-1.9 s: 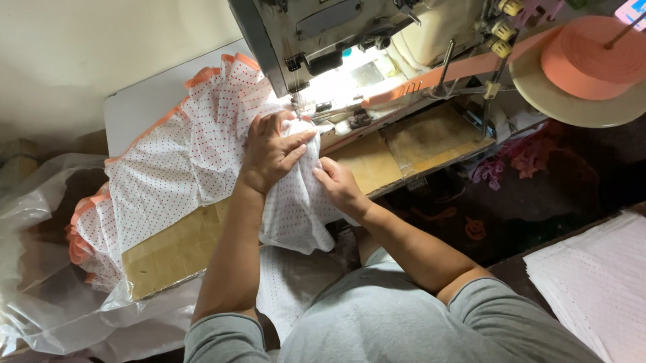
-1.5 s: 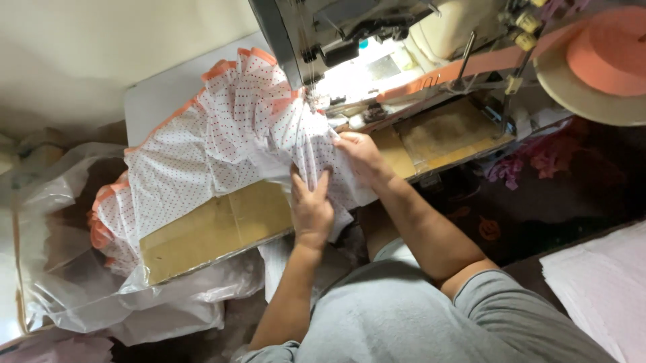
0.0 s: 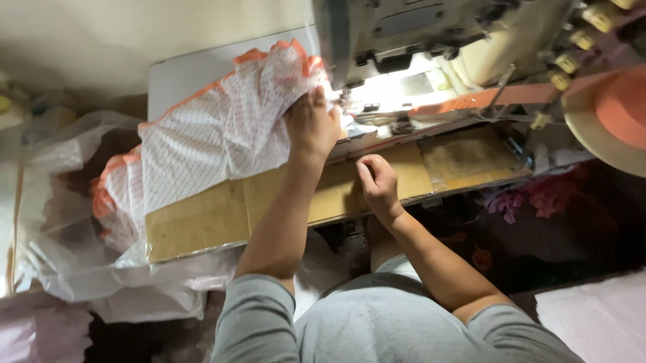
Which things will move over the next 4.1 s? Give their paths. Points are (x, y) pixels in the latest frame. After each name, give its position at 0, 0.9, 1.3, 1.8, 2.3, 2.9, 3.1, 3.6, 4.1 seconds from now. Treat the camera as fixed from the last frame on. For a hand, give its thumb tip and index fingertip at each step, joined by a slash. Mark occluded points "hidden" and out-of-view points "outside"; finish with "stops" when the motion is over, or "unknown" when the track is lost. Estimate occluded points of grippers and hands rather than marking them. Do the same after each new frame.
white polka-dot fabric piece: (184, 159) (124, 174) (111, 166) (121, 180) (130, 211) stops
white polka-dot fabric piece: (273, 106) (221, 155) (184, 151) (231, 162) stops
white polka-dot fabric piece: hidden (301, 268) (301, 268) (301, 268) (301, 268) (308, 272) (305, 265) (306, 261) (319, 271)
left hand: (336, 110)/(320, 90) (183, 156)/(171, 142) (134, 186)/(132, 175) (144, 181)/(110, 177) (260, 288)/(256, 281) (273, 265)/(274, 267) (258, 278)/(250, 277) (303, 293)/(295, 273) (314, 296)/(302, 273)
right hand: (359, 163)/(356, 164) (348, 181)/(345, 183) (342, 176)/(341, 175) (339, 169)/(341, 165) (309, 267)/(309, 264) (334, 245)/(332, 243) (345, 247)/(342, 243) (336, 249)/(334, 245) (342, 254)/(346, 254)

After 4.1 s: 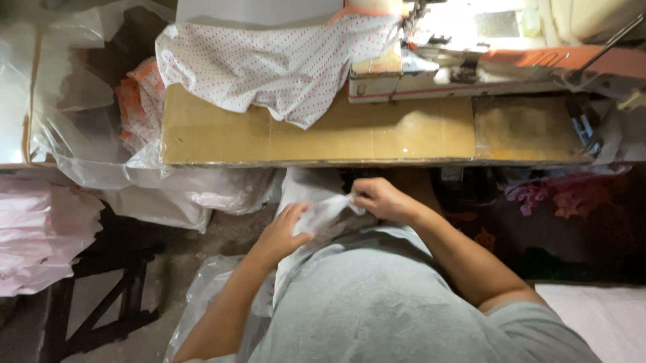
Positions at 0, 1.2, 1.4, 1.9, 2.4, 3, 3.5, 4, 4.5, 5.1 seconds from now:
white polka-dot fabric piece: (323, 214) (314, 121) (314, 119) (332, 107) (354, 90) (346, 93) (342, 84) (348, 85) (356, 91) (366, 74)
left hand: (315, 234)/(308, 211) (404, 96)/(410, 66) (414, 88)/(419, 59) (405, 86)/(415, 72) (347, 74)/(353, 74) (395, 59)/(382, 22) (407, 89)/(415, 69) (406, 87)/(418, 74) (399, 82)/(411, 68) (336, 102)/(356, 95)
right hand: (353, 200)/(357, 201) (395, 115)/(399, 110) (389, 113)/(390, 116) (391, 123)/(392, 126) (404, 92)/(409, 94) (405, 91)/(400, 94) (393, 102)/(386, 97) (396, 90)/(395, 93) (396, 114)/(392, 121) (411, 94)/(411, 95)

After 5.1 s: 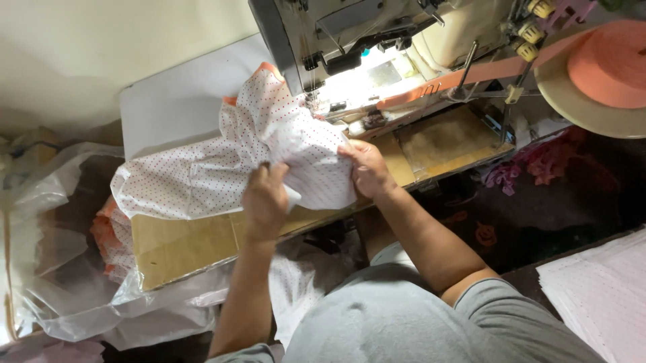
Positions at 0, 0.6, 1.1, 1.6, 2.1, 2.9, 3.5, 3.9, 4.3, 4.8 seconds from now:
white polka-dot fabric piece: (293, 146) (258, 124) (247, 156) hidden hidden (249, 106) stops
white polka-dot fabric piece: (298, 287) (298, 287) (298, 287) (299, 290) (283, 266) (267, 256) (260, 224) (271, 202) (279, 181) (288, 173)
left hand: (273, 180)/(289, 168) (309, 138)/(301, 117) (285, 154)/(269, 129) (290, 315)/(291, 318) (248, 271)/(250, 268) (200, 244)/(185, 238) (182, 203)/(167, 186) (320, 156)/(318, 134) (316, 137)/(315, 119) (317, 141)/(325, 127)
right hand: (338, 147)/(339, 147) (320, 150)/(320, 154) (329, 222)/(333, 231) (322, 274)/(318, 276) (324, 239)/(326, 240) (356, 214)/(336, 202) (331, 148)/(327, 139) (327, 159)/(331, 151) (322, 150)/(328, 154) (325, 158)/(325, 163)

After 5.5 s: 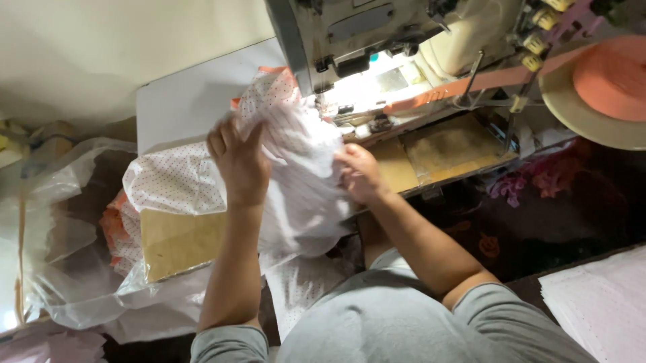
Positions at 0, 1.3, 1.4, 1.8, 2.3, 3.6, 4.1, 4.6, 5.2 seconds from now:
white polka-dot fabric piece: (298, 176) (274, 159) (272, 154) (294, 151) (294, 156) hidden hidden (251, 107) (251, 107)
white polka-dot fabric piece: (301, 285) (301, 285) (301, 285) (301, 285) (301, 285) (301, 272) (296, 276) (266, 214) (282, 201)
left hand: (259, 146)/(271, 144) (323, 138)/(320, 120) (317, 131)/(311, 112) (327, 205)/(319, 189) (311, 228)/(317, 216) (292, 273)/(289, 268) (266, 278)/(272, 279) (217, 190)/(216, 185) (323, 139)/(321, 121)
right hand: (334, 158)/(337, 154) (326, 172)/(319, 165) (331, 176)/(323, 172) (335, 158)/(331, 153) (347, 169)/(347, 168) (338, 260)/(339, 262) (312, 272)/(312, 266) (332, 145)/(333, 144) (331, 146)/(332, 154)

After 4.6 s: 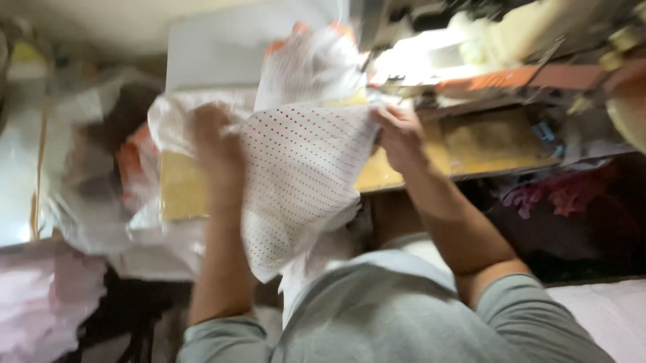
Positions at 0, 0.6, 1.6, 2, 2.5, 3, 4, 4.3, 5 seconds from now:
white polka-dot fabric piece: (298, 176) (320, 163) (369, 138) (318, 125) (316, 114) (331, 100) (354, 75) (322, 66) hidden
left hand: (249, 143)/(249, 138) (367, 109)/(369, 90) (352, 165)/(342, 153) (350, 114)/(356, 98) (355, 83)/(348, 59) (372, 120)/(375, 100) (326, 93)/(335, 74) (357, 107)/(357, 86) (304, 195)/(310, 182)
right hand: (375, 118)/(375, 117) (371, 119)/(370, 128) (387, 129)/(389, 133) (358, 123)/(363, 123) (373, 119)/(364, 119) (363, 134)/(361, 135) (362, 123)/(363, 119) (361, 125)/(361, 128) (355, 228)/(355, 231)

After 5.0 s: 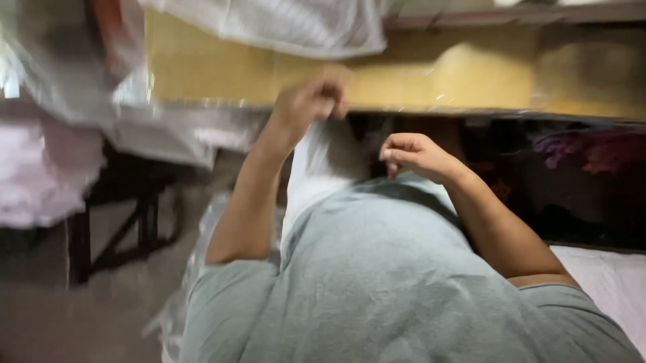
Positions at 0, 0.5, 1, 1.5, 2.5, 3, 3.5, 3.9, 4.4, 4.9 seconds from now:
white polka-dot fabric piece: (321, 166) (310, 166) (327, 154) (356, 67) (399, 52) (420, 58) (425, 41) (363, 0) outside outside
left hand: (334, 103)/(344, 87) (281, 178)/(281, 179) (246, 166)/(241, 159) (455, 11)/outside outside (377, 130)/(387, 112) (344, 121)/(369, 108) outside outside outside
right hand: (384, 154)/(382, 156) (321, 187)/(324, 178) (405, 131)/(408, 133) (449, 13)/outside (458, 33)/(455, 22) (451, 7)/(441, 11) (469, 41)/(466, 40) outside (434, 9)/(431, 5) (435, 15)/(433, 18)

